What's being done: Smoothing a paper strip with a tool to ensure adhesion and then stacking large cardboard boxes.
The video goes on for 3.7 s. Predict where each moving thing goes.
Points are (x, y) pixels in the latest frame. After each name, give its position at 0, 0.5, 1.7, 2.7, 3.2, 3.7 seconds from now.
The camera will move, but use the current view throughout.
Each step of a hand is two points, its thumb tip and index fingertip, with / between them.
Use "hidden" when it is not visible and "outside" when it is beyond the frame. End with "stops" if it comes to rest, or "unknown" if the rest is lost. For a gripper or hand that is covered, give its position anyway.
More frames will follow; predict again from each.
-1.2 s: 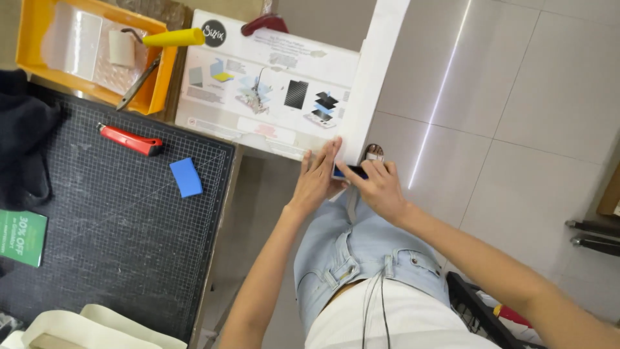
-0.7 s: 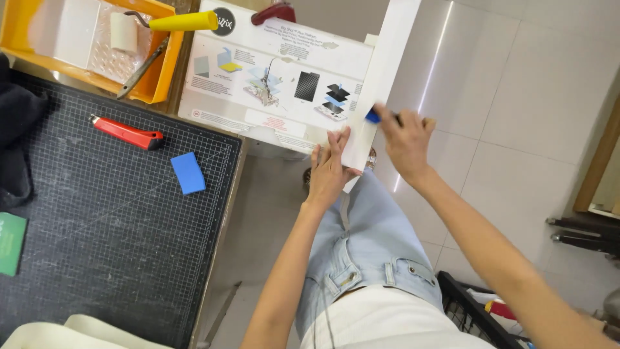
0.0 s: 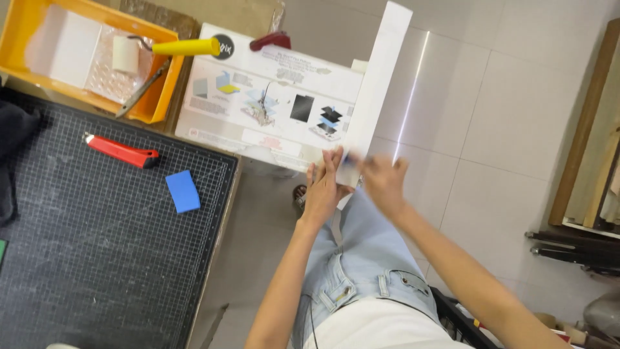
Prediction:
white paper-wrapped cardboard box: (373, 95) (375, 99) (373, 99) (363, 147) (358, 153) (359, 151)
blue squeegee with black felt edge: (354, 161) (363, 124) (371, 133) (402, 117) (375, 70) (383, 73)
left hand: (358, 192)/(329, 151) (358, 192)/(330, 152) (357, 192)/(330, 156) (383, 109)/(387, 51) (382, 112)/(372, 41) (383, 112)/(370, 43)
right hand: (366, 165)/(350, 156) (372, 131)/(365, 123) (371, 148)/(363, 128) (398, 112)/(402, 114) (378, 71)/(383, 65) (384, 75)/(388, 67)

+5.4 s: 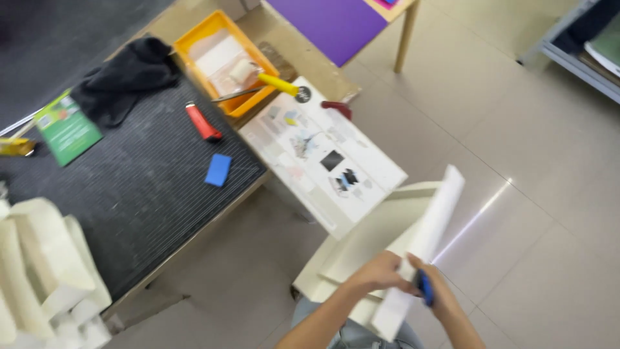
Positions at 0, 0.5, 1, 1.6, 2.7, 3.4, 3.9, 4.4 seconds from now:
white paper-wrapped cardboard box: (386, 254) (289, 269) (84, 300) outside outside stops
blue squeegee with black felt edge: (424, 287) hidden hidden outside (96, 256) (142, 225) (136, 223) (136, 223)
left hand: (417, 291)/(392, 278) (255, 284)/(277, 259) outside outside outside outside unknown

